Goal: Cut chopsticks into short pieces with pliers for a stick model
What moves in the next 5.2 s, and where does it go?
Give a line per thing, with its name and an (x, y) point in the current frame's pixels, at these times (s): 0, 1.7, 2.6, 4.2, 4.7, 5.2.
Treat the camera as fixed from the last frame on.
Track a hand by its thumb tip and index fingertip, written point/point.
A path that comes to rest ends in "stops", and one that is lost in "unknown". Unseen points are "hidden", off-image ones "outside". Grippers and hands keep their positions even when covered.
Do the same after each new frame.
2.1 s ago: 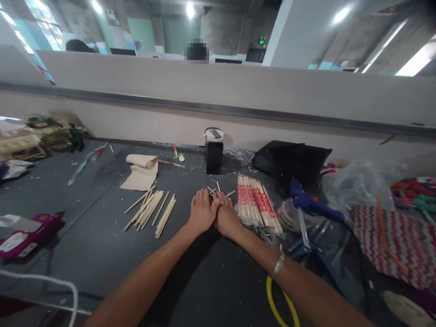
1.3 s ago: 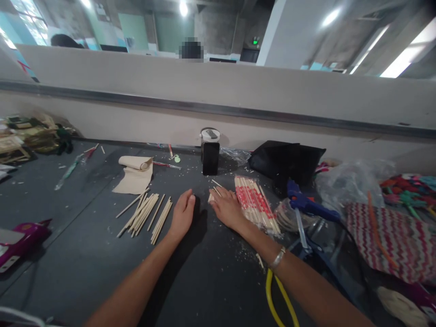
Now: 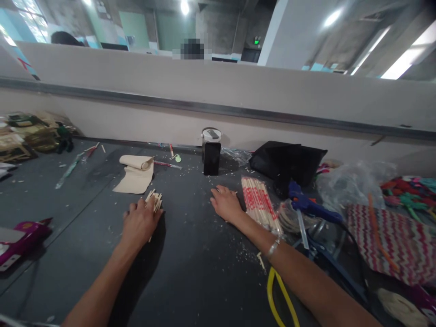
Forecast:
bundle of long cut wooden sticks: (151, 207) (182, 194) (207, 226) (215, 226) stops
left hand: (160, 210)/(154, 200) (194, 193)/(187, 176) (223, 223)/(219, 227) unknown
right hand: (213, 199)/(212, 191) (214, 233)/(216, 213) (216, 238)/(219, 210) (193, 232)/(205, 234) (193, 230)/(204, 232) (213, 214)/(204, 228)

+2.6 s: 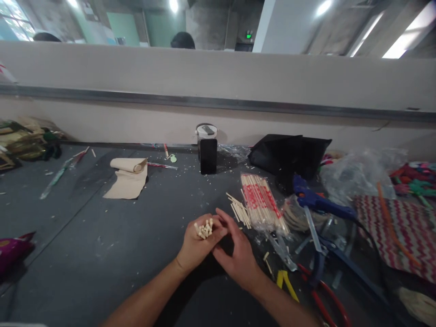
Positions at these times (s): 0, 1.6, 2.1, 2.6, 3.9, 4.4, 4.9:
bundle of long cut wooden sticks: (205, 233) (213, 232) (213, 228) (211, 231) (217, 229) (218, 224) (218, 234)
right hand: (216, 243)/(218, 212) (189, 239)/(203, 241) (189, 238)/(202, 239) (210, 219)/(201, 236) (195, 234)/(206, 241) (196, 226)/(206, 239) unknown

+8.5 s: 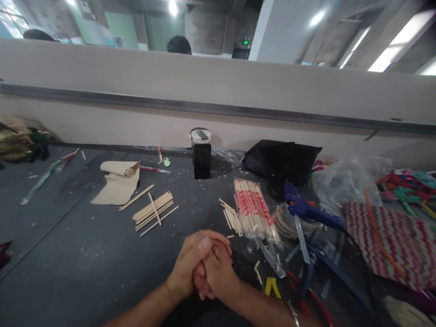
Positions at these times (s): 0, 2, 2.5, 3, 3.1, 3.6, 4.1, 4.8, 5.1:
bundle of long cut wooden sticks: (153, 211) (153, 211) (153, 211) (159, 205) (158, 205) (138, 201) (137, 203) (138, 205) (132, 210)
left hand: (209, 241)/(227, 248) outside/(248, 235) outside/(285, 300) (175, 215)/(172, 200) (168, 210)/(170, 201) (144, 204)/(151, 195) (144, 206)/(153, 198) (145, 202)/(147, 197) (205, 228)/(209, 225)
right hand: (198, 239)/(198, 269) (247, 297)/(246, 238) (297, 242)/(268, 198) (243, 252)/(239, 252) (242, 252)/(240, 253) (243, 237)/(241, 238) (252, 235)/(252, 234) (257, 246)/(258, 254) (254, 250)/(250, 254)

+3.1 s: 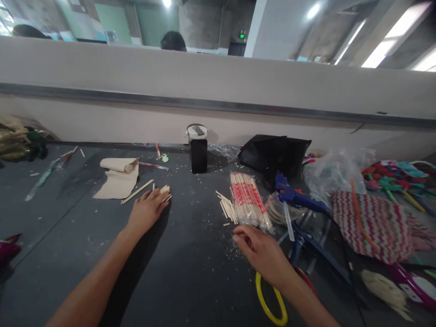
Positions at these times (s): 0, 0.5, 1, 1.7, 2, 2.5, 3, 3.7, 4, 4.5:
bundle of long cut wooden sticks: (157, 197) (138, 194) (138, 196) (139, 197) (133, 202) stops
pair of wooden chopsticks: hidden hidden hidden hidden hidden hidden hidden (251, 231) (230, 251) (211, 220)
clear and red chopstick wrapper: hidden hidden hidden hidden hidden hidden hidden (251, 231) (230, 253) (211, 222)
left hand: (167, 202)/(169, 194) (144, 197)/(150, 189) (144, 198)/(152, 192) (145, 195)/(147, 191) (202, 216)/(206, 213) (228, 236)/(244, 220) (229, 235)/(235, 225) (230, 227)/(233, 228) (241, 226)/(245, 232) (215, 223)/(220, 225)
right hand: (236, 236)/(234, 237) (237, 223)/(236, 224) (246, 221)/(245, 221) (250, 231)/(250, 238) (247, 235)/(244, 239) (253, 229)/(247, 222) (258, 222)/(257, 220) (249, 249)/(254, 263) (223, 292)/(227, 294) (235, 256)/(232, 253)

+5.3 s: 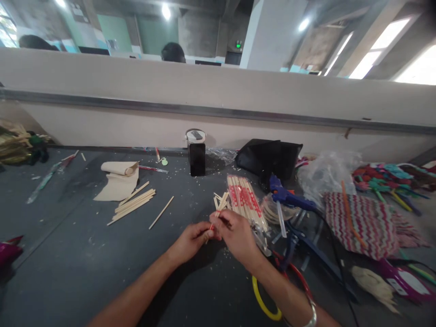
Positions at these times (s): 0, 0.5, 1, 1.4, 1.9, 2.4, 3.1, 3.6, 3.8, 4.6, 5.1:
pair of wooden chopsticks: (217, 216) (217, 221) (243, 212) (197, 230) (208, 242) (218, 221) (218, 220) (214, 227) (210, 233) stops
clear and red chopstick wrapper: (212, 228) (197, 236) (193, 241) (195, 280) stops
left hand: (215, 233)/(220, 238) (201, 239)/(199, 251) (173, 239)/(180, 233) (198, 237)/(205, 241) (211, 258)/(208, 271) (205, 250)/(208, 254) (195, 240)/(199, 236) (198, 231)/(205, 247) (209, 234)/(215, 244) (213, 233)/(216, 244) (213, 234)/(216, 244)
right hand: (213, 218)/(211, 223) (233, 202)/(227, 207) (273, 239)/(269, 227) (203, 269)/(194, 254) (209, 230)/(206, 229) (218, 213)/(218, 222) (223, 213)/(219, 214) (219, 218)/(215, 221) (213, 222)/(212, 231) (215, 221)/(211, 226) (214, 221)/(210, 225)

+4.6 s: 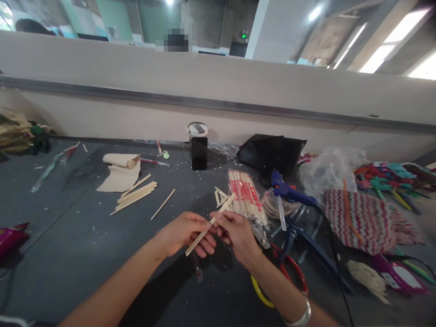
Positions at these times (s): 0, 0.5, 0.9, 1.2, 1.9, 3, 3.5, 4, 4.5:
pair of wooden chopsticks: (211, 224) (210, 224) (210, 221) (199, 206) (197, 207) (205, 218) (206, 221) (201, 222) (197, 222)
blue-handled cutting pliers: (300, 240) (300, 240) (300, 240) (300, 240) (305, 246) (228, 251) (226, 246) (220, 242) (214, 241)
left hand: (214, 224)/(216, 235) (214, 225)/(216, 235) (212, 223)/(211, 232) (200, 211)/(203, 216) (197, 211)/(201, 216) (206, 220)/(207, 230) (209, 224)/(208, 233) (204, 218)/(203, 230) (196, 224)/(195, 232)
right hand: (216, 213)/(212, 218) (215, 213)/(211, 217) (216, 214)/(214, 225) (257, 247)/(256, 234) (293, 246)/(313, 228) (228, 261)/(222, 253) (224, 256)/(218, 247) (212, 246)/(213, 244) (207, 244)/(210, 244)

